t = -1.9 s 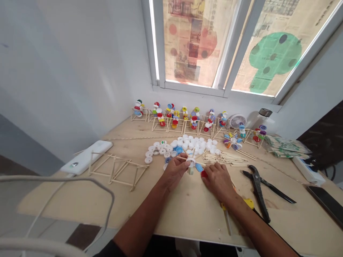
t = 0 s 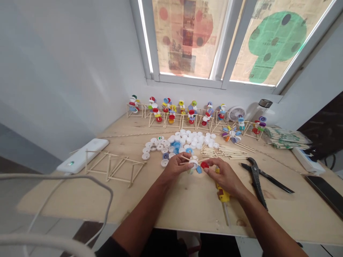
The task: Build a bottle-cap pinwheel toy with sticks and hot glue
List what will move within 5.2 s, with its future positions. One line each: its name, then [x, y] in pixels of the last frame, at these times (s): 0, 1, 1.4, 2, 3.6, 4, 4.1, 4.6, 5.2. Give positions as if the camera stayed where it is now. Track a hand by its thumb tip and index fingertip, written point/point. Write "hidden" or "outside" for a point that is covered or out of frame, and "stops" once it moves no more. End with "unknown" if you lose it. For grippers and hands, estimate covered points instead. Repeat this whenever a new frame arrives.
bottle-cap pinwheel with stick spokes: [193, 162] [198, 172] [199, 172] [201, 167] [216, 166] [207, 170] [206, 171] [199, 185] [189, 184]
red bottle cap: [204, 165] [209, 182] [208, 185] [207, 179] [224, 183] [215, 190] [214, 192] [209, 209] [200, 201]
left hand: [195, 166]/[192, 161] [199, 174]/[198, 169] [199, 175]/[199, 170] [198, 172]/[201, 165] unknown
right hand: [205, 168]/[201, 167] [205, 172]/[203, 169] [200, 175]/[200, 171] [203, 169]/[205, 165] [220, 170]/[222, 165] [211, 175]/[213, 168] [210, 176]/[212, 170] [204, 189]/[205, 182] [216, 180]/[212, 174]

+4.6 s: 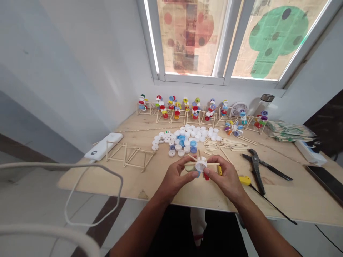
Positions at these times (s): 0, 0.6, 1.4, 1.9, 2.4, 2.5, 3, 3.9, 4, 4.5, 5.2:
bottle-cap pinwheel with stick spokes: [200, 166] [192, 166] [182, 163] [182, 163] [181, 163] [181, 163] [181, 162] [180, 163] [181, 164] [187, 164] [187, 167]
red bottle cap: [206, 176] [200, 174] [192, 171] [192, 171] [191, 170] [191, 170] [191, 169] [191, 170] [192, 171] [197, 170] [197, 166]
white bottle cap: hidden hidden hidden hidden [195, 144] [195, 144] [194, 145] [201, 172] stops
left hand: [199, 174]/[198, 161] [193, 168]/[192, 163] [182, 164]/[184, 162] [182, 164]/[183, 162] [181, 164]/[183, 162] [181, 163]/[183, 162] [180, 163]/[183, 162] [181, 165]/[181, 163] [182, 165]/[182, 163] [188, 167]/[186, 162] [189, 169]/[184, 166]
right hand: [205, 168]/[206, 164] [215, 163]/[213, 159] [195, 152]/[193, 146] [197, 157]/[197, 156] [197, 148]/[197, 145] [195, 147]/[196, 144] [193, 146]/[195, 142] [203, 175]/[202, 173] [202, 176]/[201, 175] [236, 179]/[232, 171] [235, 177]/[231, 171]

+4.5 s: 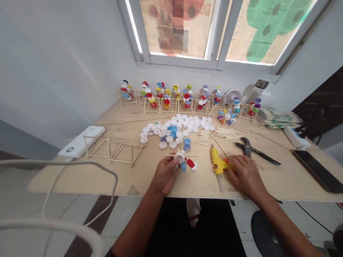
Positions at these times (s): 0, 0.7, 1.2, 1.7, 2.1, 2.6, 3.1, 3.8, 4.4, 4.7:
yellow hot glue gun: [218, 162] [219, 163] [209, 178] [207, 173] stops
right hand: [230, 168]/[225, 160] [228, 166]/[224, 161] [213, 181]/[211, 177] [206, 177]/[209, 181] [206, 176]/[209, 181] stops

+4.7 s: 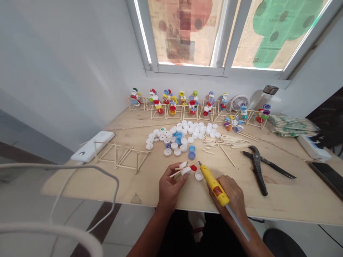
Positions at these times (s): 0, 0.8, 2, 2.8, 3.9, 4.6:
bottle-cap pinwheel with stick spokes: [185, 169] [183, 169] [183, 169] [181, 168] [188, 178] [190, 177]
yellow hot glue gun: [215, 186] [246, 164] [229, 165] [231, 167] stops
red bottle cap: [193, 168] [193, 169] [193, 169] [190, 169] [197, 181] [198, 183]
left hand: [190, 174]/[183, 166] [185, 173]/[180, 170] [185, 173]/[180, 169] [183, 172]/[178, 170] [189, 183]/[186, 177] [190, 182]/[188, 175]
right hand: [213, 186]/[215, 191] [241, 165]/[244, 165] [237, 173]/[235, 165] [201, 178]/[201, 176] [203, 178]/[198, 170] [203, 179]/[198, 173]

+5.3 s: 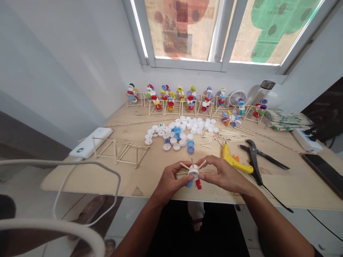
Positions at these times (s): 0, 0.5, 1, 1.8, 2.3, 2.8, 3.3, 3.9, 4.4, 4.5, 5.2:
bottle-cap pinwheel with stick spokes: [193, 172] [194, 170] [192, 170] [190, 168] [189, 167] [188, 167] [189, 167] [189, 169] [188, 170] [187, 170] [182, 171]
red bottle cap: [198, 184] [194, 184] [192, 184] [189, 183] [187, 182] [187, 182] [188, 182] [188, 182] [188, 183] [187, 182] [184, 182]
white bottle cap: [204, 178] [205, 181] [203, 181] [198, 181] [197, 181] [197, 181] [197, 181] [198, 181] [198, 180] [198, 179] [194, 179]
left hand: [195, 177]/[193, 167] [194, 177]/[192, 170] [194, 177]/[188, 172] [191, 175]/[188, 171] [190, 173]/[186, 171] [189, 174]/[186, 171] [189, 173]/[186, 172] [190, 174]/[187, 172] [188, 174]/[186, 170] [186, 174]/[184, 169] [180, 174]/[182, 168]
right hand: [199, 175]/[196, 169] [196, 174]/[195, 170] [195, 175]/[195, 169] [192, 173]/[192, 169] [191, 172]/[192, 169] [190, 171]/[190, 168] [190, 171]/[190, 169] [191, 172]/[191, 169] [197, 169]/[194, 163] [202, 160]/[198, 158] [188, 152]/[193, 148]

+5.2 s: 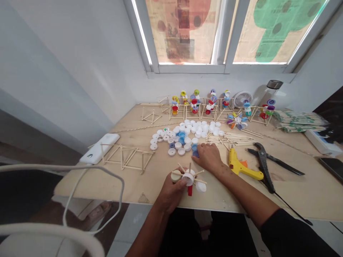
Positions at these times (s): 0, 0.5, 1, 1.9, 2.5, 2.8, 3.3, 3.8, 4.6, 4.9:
bottle-cap pinwheel with stick spokes: [188, 178] [188, 171] [186, 169] [185, 169] [186, 169] [186, 169] [186, 169] [187, 169] [191, 172] [190, 172]
yellow hot glue gun: [236, 163] [236, 163] [236, 163] [236, 163] [233, 160] [234, 160] [236, 167] [237, 186] [223, 194] [221, 193]
red bottle cap: [190, 190] [191, 183] [191, 180] [189, 179] [191, 178] [191, 179] [191, 179] [191, 178] [194, 178] [195, 178]
white bottle cap: [201, 187] [201, 178] [200, 173] stops
darker blue bottle cap: [196, 153] [208, 173] stops
left hand: [186, 181]/[188, 174] [186, 173]/[186, 168] [186, 172]/[183, 166] [184, 171]/[183, 167] [186, 171]/[185, 165] [186, 171]/[184, 166] [185, 171]/[183, 168] [187, 172]/[183, 169] [193, 177]/[188, 168] [194, 176]/[189, 168]
right hand: [194, 157]/[199, 152] [211, 175]/[209, 174] [213, 161]/[211, 158] [213, 160]/[210, 160] [244, 175]/[240, 164] [244, 171]/[239, 160] [247, 176]/[241, 167] [234, 191]/[230, 181] [218, 198]/[222, 206] [216, 198]/[221, 205]

